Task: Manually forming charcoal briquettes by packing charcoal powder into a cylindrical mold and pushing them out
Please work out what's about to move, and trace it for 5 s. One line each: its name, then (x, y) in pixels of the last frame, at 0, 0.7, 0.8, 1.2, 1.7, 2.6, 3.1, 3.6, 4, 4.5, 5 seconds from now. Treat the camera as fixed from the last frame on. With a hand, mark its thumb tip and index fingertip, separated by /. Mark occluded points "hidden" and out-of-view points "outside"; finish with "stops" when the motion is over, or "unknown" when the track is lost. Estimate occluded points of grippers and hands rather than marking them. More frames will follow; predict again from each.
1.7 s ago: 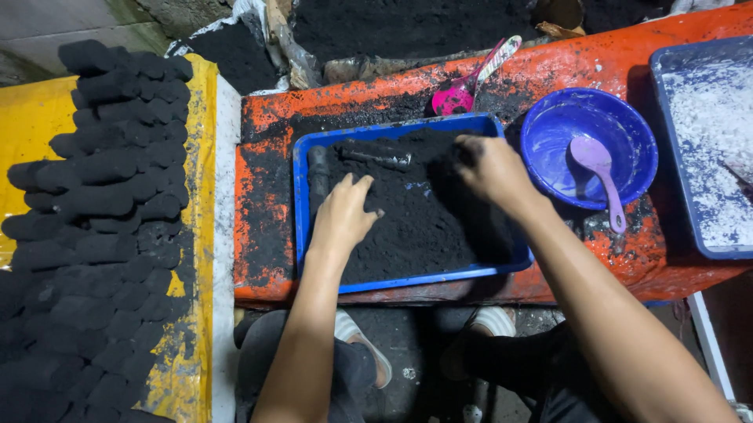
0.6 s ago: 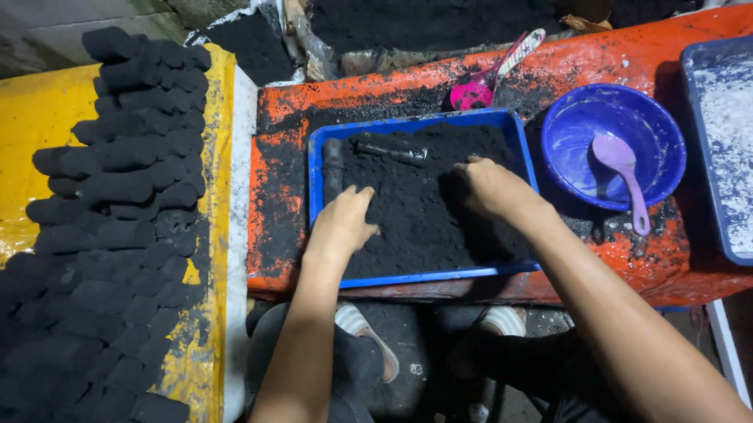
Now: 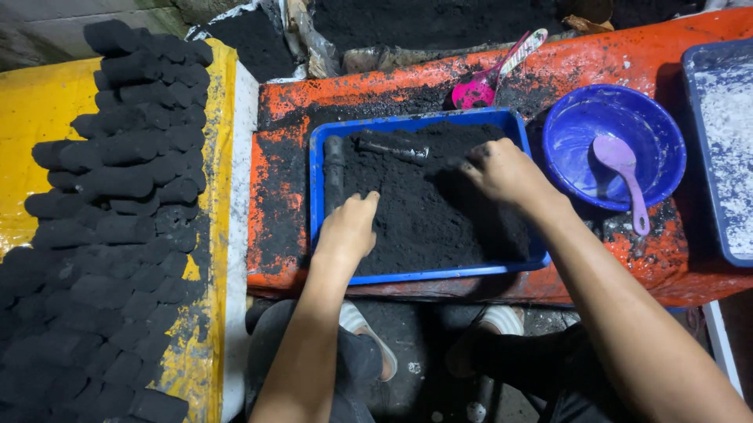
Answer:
left hand: (367, 233)/(373, 195) (396, 222)/(399, 193) (403, 234)/(404, 210) (397, 249)/(395, 230) (409, 202)/(408, 184) (409, 177)/(398, 182) (402, 177)/(395, 180) (403, 179)/(396, 184) (401, 180)/(396, 181) stops
right hand: (465, 169)/(466, 167) (472, 171)/(467, 149) (475, 166)/(469, 142) (466, 152)/(471, 130) (467, 160)/(469, 132) (471, 241)/(472, 229) (468, 241)/(468, 226) (488, 159)/(485, 144) (488, 150)/(491, 137) (489, 149)/(489, 130) (490, 146)/(499, 113)

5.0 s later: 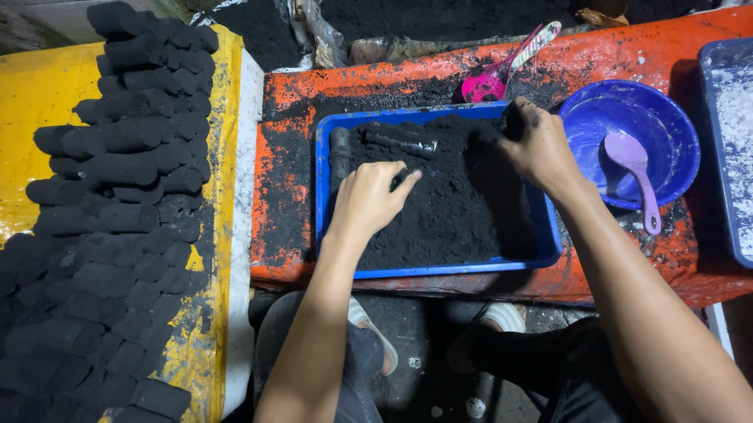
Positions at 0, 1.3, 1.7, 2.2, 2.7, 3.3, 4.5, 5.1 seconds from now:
left hand: (412, 177)/(405, 168) (422, 247)/(371, 212) (438, 200)/(405, 176) (412, 169)/(400, 159) (416, 181)/(412, 179) (414, 180)/(409, 174) (400, 167)/(395, 161) (408, 175)/(398, 161)
right hand: (500, 141)/(510, 108) (457, 264)/(496, 192) (418, 232)/(422, 167) (424, 159)/(455, 145) (460, 143)/(474, 139) (460, 143)/(455, 146) (451, 167)/(453, 150) (456, 155)/(478, 140)

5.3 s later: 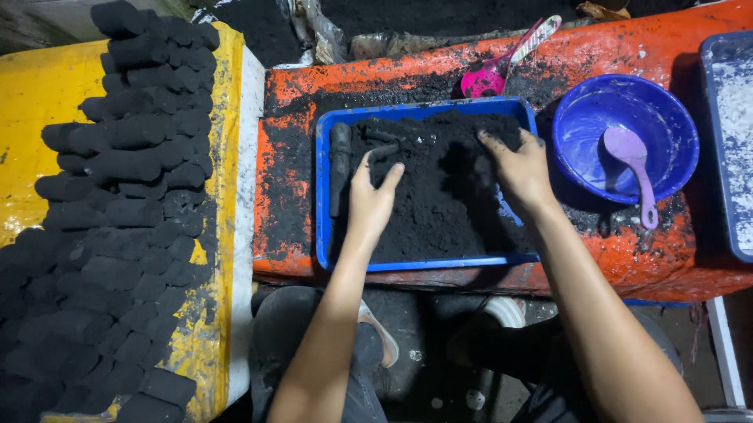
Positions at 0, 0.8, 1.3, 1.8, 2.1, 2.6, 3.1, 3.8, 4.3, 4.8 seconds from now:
left hand: (400, 162)/(391, 144) (405, 204)/(401, 181) (408, 188)/(407, 186) (401, 204)/(389, 179) (391, 218)/(384, 185) (414, 216)/(415, 194) (397, 181)/(391, 174) (412, 208)/(412, 187) (400, 241)/(395, 194) (402, 207)/(404, 188)
right hand: (478, 124)/(482, 138) (469, 159)/(471, 142) (449, 213)/(442, 165) (451, 181)/(451, 155) (477, 148)/(485, 133) (454, 171)/(451, 170) (421, 230)/(406, 196) (433, 214)/(422, 175) (475, 192)/(470, 160) (437, 210)/(428, 165)

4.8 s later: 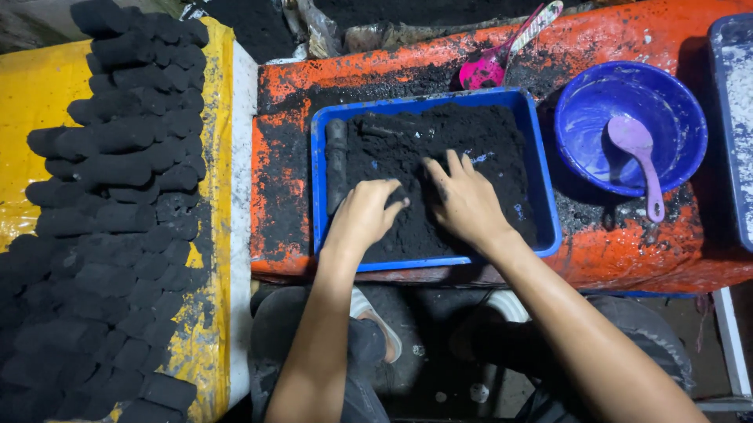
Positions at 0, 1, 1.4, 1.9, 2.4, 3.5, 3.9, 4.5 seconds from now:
left hand: (401, 207)/(403, 186) (398, 182)/(389, 170) (403, 187)/(363, 151) (416, 171)/(407, 153) (369, 226)/(375, 210) (393, 188)/(385, 184) (378, 183)/(376, 177) (386, 174)/(377, 191)
right hand: (438, 208)/(428, 163) (465, 170)/(464, 144) (458, 192)/(486, 131) (414, 186)/(431, 153) (405, 227)/(394, 191) (463, 168)/(457, 149) (434, 189)/(427, 169) (421, 201)/(413, 183)

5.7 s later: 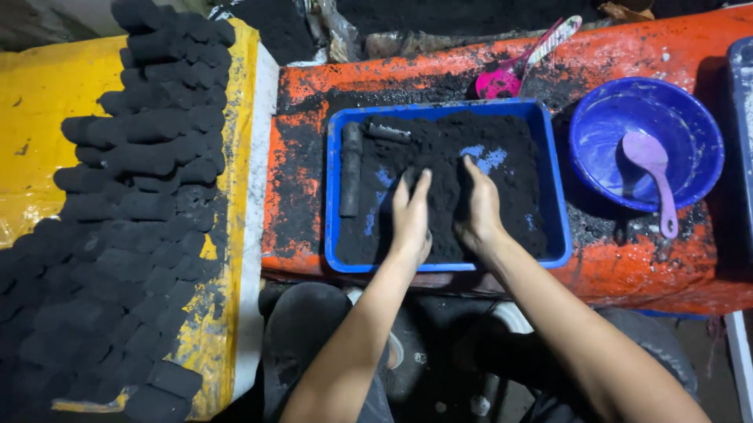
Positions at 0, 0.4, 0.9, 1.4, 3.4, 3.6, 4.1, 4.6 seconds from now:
black charcoal powder: (442, 188) (440, 192) (443, 191) (443, 193) (461, 204) (442, 199) stops
left hand: (434, 161)/(416, 160) (381, 149)/(401, 167) (408, 149)/(422, 174) (419, 174)/(414, 173) (478, 131)/(473, 87) (450, 224)/(432, 178) (422, 216)/(422, 188) (419, 161)/(410, 161)
right hand: (457, 151)/(455, 151) (477, 113)/(463, 141) (496, 118)/(485, 145) (504, 155)/(507, 144) (439, 265)/(432, 207) (449, 242)/(430, 215) (469, 168)/(470, 167) (491, 168)/(488, 163)

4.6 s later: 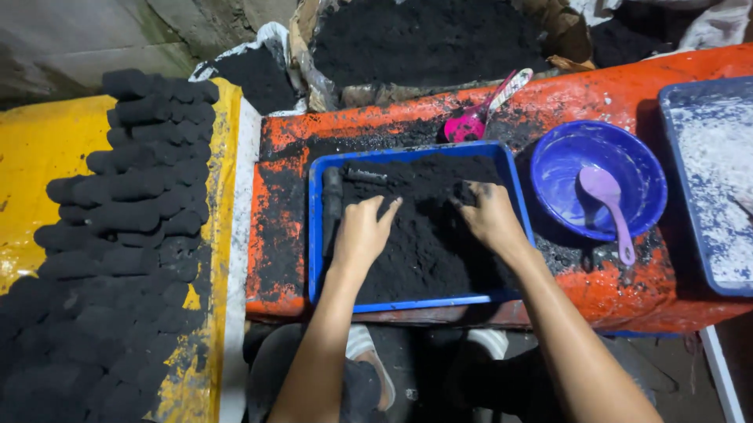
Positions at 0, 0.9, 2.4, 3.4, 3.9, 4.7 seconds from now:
left hand: (393, 202)/(386, 202) (427, 219)/(390, 195) (403, 207)/(393, 217) (407, 236)/(408, 204) (389, 204)/(389, 204) (437, 229)/(405, 204)
right hand: (461, 204)/(459, 200) (419, 247)/(429, 182) (465, 178)/(468, 182) (426, 244)/(421, 205) (464, 195)/(468, 176) (411, 258)/(412, 191)

